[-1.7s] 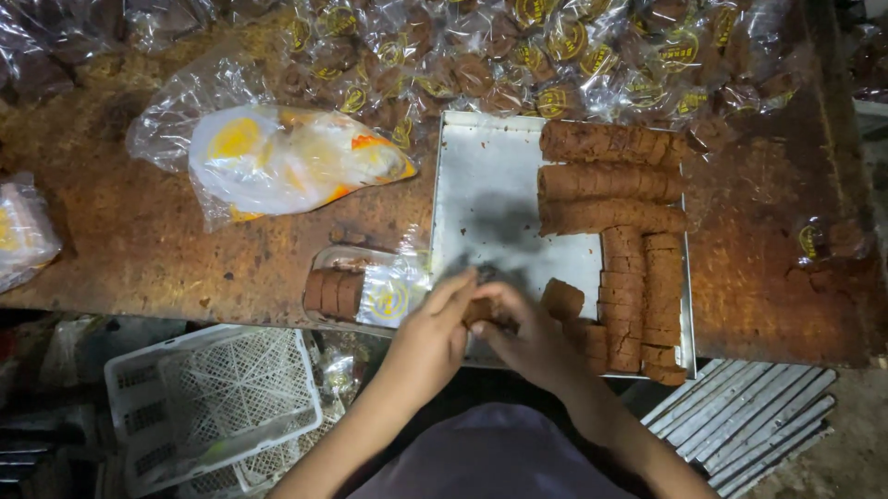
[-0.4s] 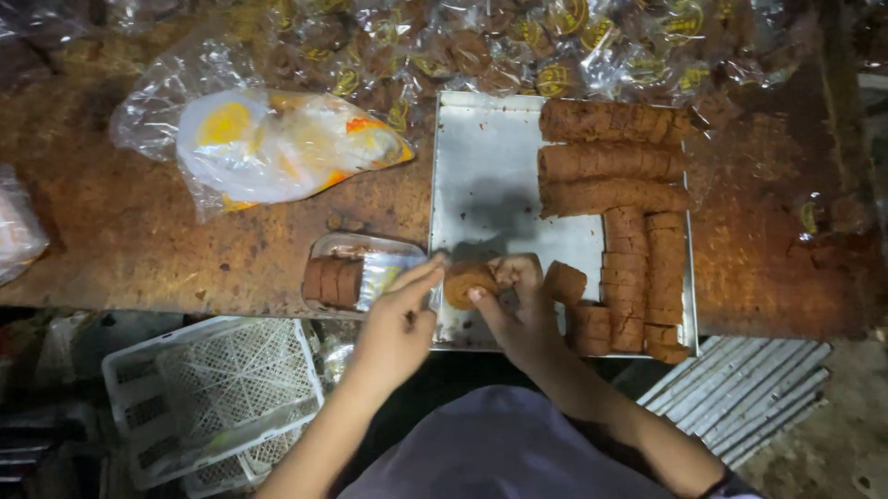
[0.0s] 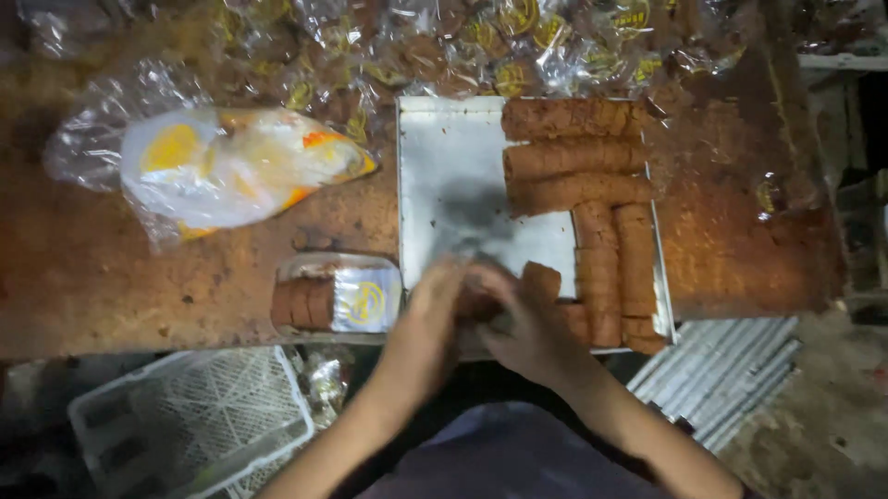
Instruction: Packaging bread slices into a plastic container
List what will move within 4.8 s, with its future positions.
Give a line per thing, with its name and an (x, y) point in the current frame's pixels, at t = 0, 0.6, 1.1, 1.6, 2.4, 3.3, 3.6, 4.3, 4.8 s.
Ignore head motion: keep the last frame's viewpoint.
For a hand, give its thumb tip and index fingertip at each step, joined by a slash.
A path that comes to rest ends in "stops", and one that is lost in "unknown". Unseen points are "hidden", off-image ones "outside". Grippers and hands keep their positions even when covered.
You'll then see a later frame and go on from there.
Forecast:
brown bread slice: (540, 283) (540, 283) (521, 300) (446, 299) hidden hidden hidden hidden hidden
brown bread slice: hidden hidden hidden hidden (424, 321) (489, 298) hidden hidden hidden
brown bread slice: hidden hidden hidden hidden hidden hidden hidden (527, 282) (527, 230)
left hand: (449, 317)/(462, 270) (463, 332)/(490, 311) (386, 316)/(388, 310) (444, 317)/(455, 273) (403, 316)/(397, 317) (455, 345)/(477, 306) (428, 315)/(437, 296) (394, 322)/(398, 313) (416, 323)/(422, 317)
right hand: (478, 325)/(462, 279) (527, 313)/(523, 316) (524, 310)/(517, 278) (455, 322)/(452, 305) (499, 275)/(506, 253) (460, 315)/(464, 267) (553, 287)/(544, 267) (518, 311)/(517, 277) (523, 257)/(538, 211)

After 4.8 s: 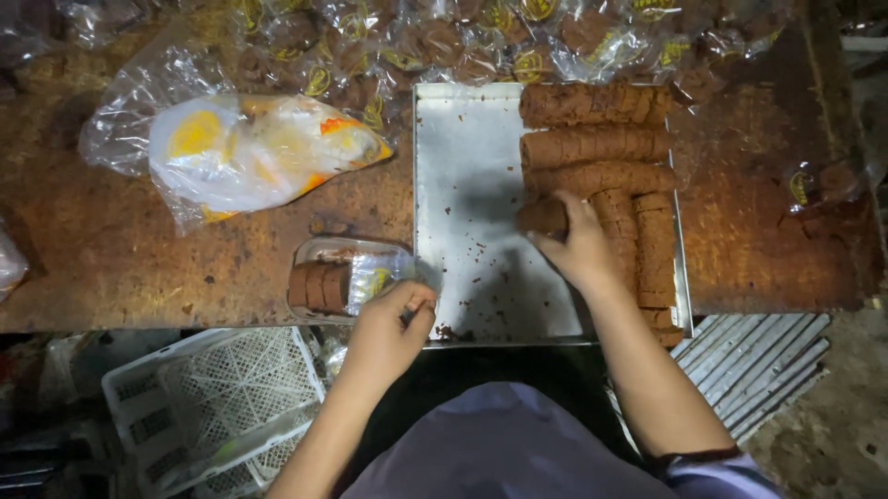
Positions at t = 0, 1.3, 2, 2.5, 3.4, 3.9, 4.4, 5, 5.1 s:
brown bread slice: hidden (510, 243) (444, 278) hidden hidden hidden hidden hidden hidden
brown bread slice: hidden (514, 266) (514, 266) (514, 266) (451, 295) hidden hidden hidden hidden
brown bread slice: hidden hidden hidden hidden hidden hidden (513, 237) (458, 298) (484, 294)
sliced brown bread roll section: (617, 227) (617, 227) (617, 227) (617, 227) (617, 227) (596, 244) (578, 259) (559, 263) (559, 263)
left hand: (427, 307)/(433, 300) (407, 304)/(408, 295) (435, 294)/(445, 250) (419, 298)/(426, 298) (431, 298)/(450, 262) (396, 307)/(401, 294) (399, 294)/(405, 287) (437, 313)/(451, 273) (457, 335)/(477, 296)
right hand: (537, 243)/(554, 197) (551, 224)/(565, 189) (449, 300)/(445, 279) (579, 238)/(594, 216) (446, 308)/(437, 283) (614, 173)/(660, 124) (505, 245)/(515, 227) (449, 314)/(444, 293) (464, 308)/(465, 281)

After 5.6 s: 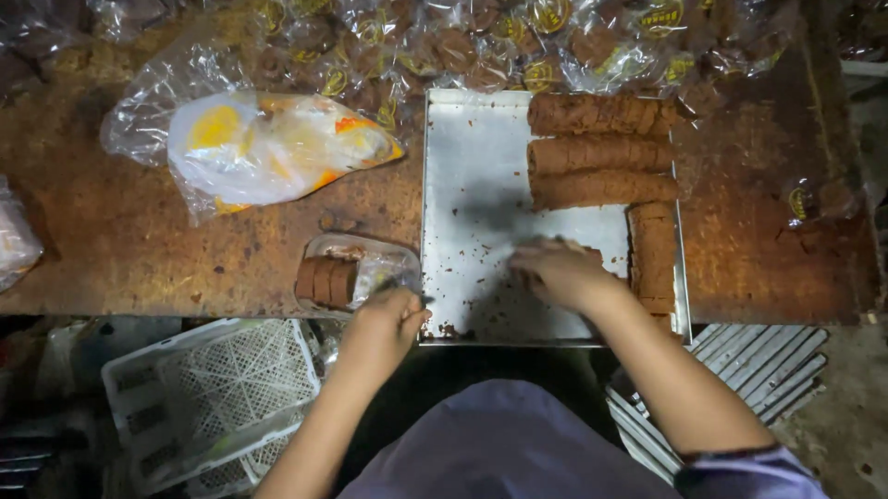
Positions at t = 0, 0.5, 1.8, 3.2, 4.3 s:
left hand: (426, 317)/(417, 315) (416, 321)/(439, 276) (388, 313)/(392, 300) (409, 285)/(423, 245) (373, 275)/(369, 226)
right hand: (528, 286)/(508, 261) (489, 247)/(494, 230) (511, 273)/(528, 260) (431, 294)/(420, 276) (380, 270)/(378, 260)

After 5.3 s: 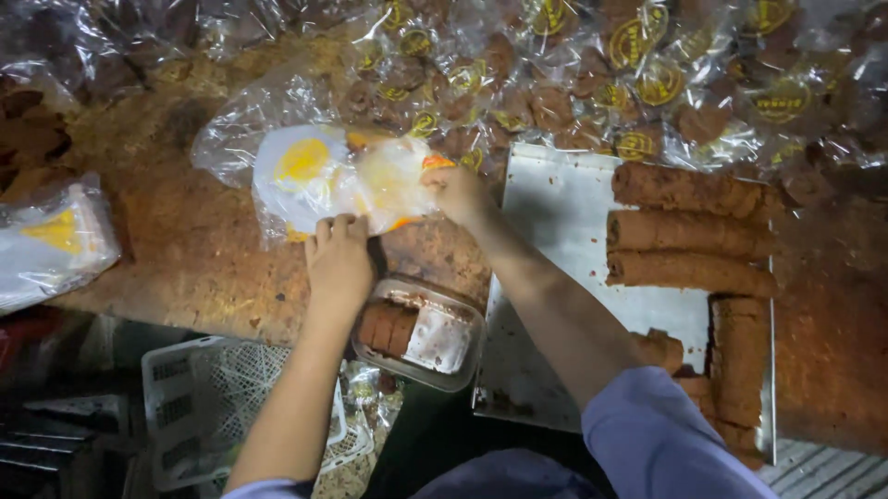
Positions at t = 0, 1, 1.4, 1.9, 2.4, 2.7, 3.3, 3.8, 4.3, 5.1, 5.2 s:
stack of wrappers with yellow logo: hidden hidden hidden hidden (520, 202) (573, 303) (548, 353) (507, 320) (521, 397) (615, 330) (613, 334)
clear wrapper with yellow logo: hidden hidden hidden hidden hidden hidden (594, 298) (604, 276) stops
left hand: (358, 249)/(365, 228) (371, 243)/(361, 223) (367, 262)/(358, 230) (368, 266)/(360, 232) (467, 298)/(416, 224) (614, 367)/(544, 243) (529, 350)/(571, 345) (495, 322)/(539, 309) (494, 358)/(524, 375) (564, 276)/(581, 282) (574, 283)/(583, 280)
right hand: (434, 193)/(419, 182) (413, 206)/(420, 209) (384, 209)/(401, 201) (422, 197)/(425, 190) (551, 220)/(559, 204) (596, 314)/(592, 294) (585, 315)/(599, 285) (544, 389)/(546, 384) (558, 368)/(550, 343) (654, 314)/(645, 297) (650, 319)/(638, 300)

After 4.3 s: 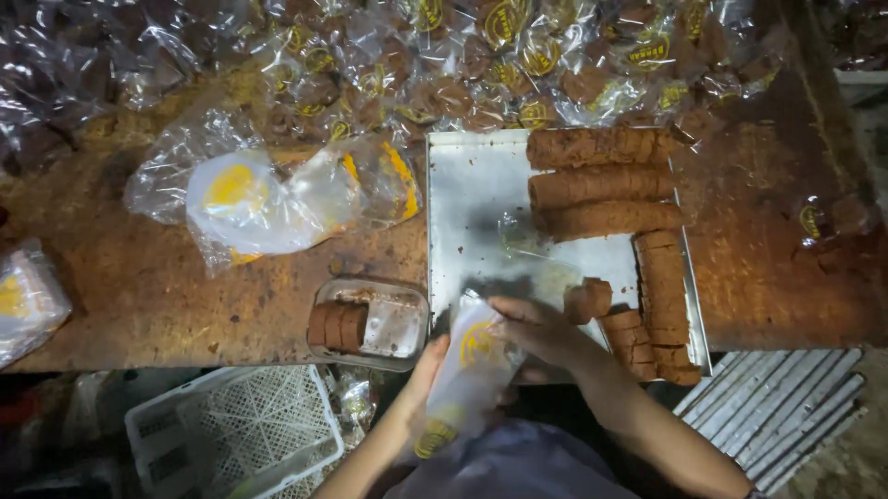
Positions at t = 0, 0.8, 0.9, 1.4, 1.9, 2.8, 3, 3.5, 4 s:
stack of wrappers with yellow logo: (472, 363) (541, 283) (540, 287) (555, 297) (483, 278) (460, 289) (463, 289) (468, 364) (491, 386)
clear wrapper with yellow logo: hidden hidden hidden hidden (536, 238) (541, 234) (558, 230) stops
left hand: (445, 334)/(476, 345) (477, 241)/(502, 245) (492, 246)/(503, 243) (519, 249)/(518, 224) (478, 286)/(481, 275) (457, 290)/(464, 281) (466, 287)/(462, 274) (438, 325)/(476, 325) (490, 360)/(532, 367)
right hand: (493, 327)/(488, 308) (576, 262)/(567, 249) (573, 267)/(561, 253) (585, 267)/(570, 249) (554, 262)/(551, 258) (563, 233)/(566, 233) (508, 282)/(512, 271) (509, 361)/(508, 367) (513, 344)/(490, 344)

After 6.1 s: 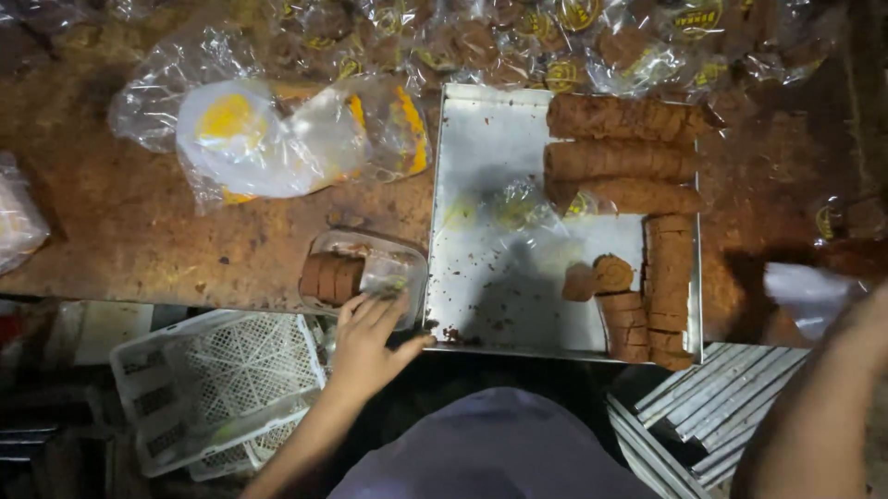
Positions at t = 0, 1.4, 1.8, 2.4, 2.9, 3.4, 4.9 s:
stack of wrappers with yellow logo: (388, 277) (394, 271) (407, 278) (397, 271) stops
brown bread slice: (612, 273) (612, 273) (612, 273) (583, 273) (556, 272) (495, 319) hidden
brown bread slice: (579, 281) (579, 281) (579, 281) (579, 281) (579, 281) (579, 281) (543, 295)
clear wrapper with yellow logo: (459, 213) (459, 213) (460, 220) (462, 307) (472, 326) (482, 284) hidden
clear wrapper with yellow logo: (576, 205) (576, 205) (576, 205) (574, 235) (580, 233) (588, 231) (489, 295)
left hand: (429, 340)/(409, 297) (405, 329)/(402, 288) (399, 259)/(396, 249) (426, 271)/(410, 272) (457, 318)/(484, 294) (473, 317)/(493, 291) (480, 268)/(479, 249)
right hand: (855, 271)/(860, 260) (508, 201)/(500, 185) (482, 205)/(476, 200) (611, 258)/(605, 253) (554, 272)/(600, 264) (496, 337)/(477, 288) (542, 313)/(557, 240)

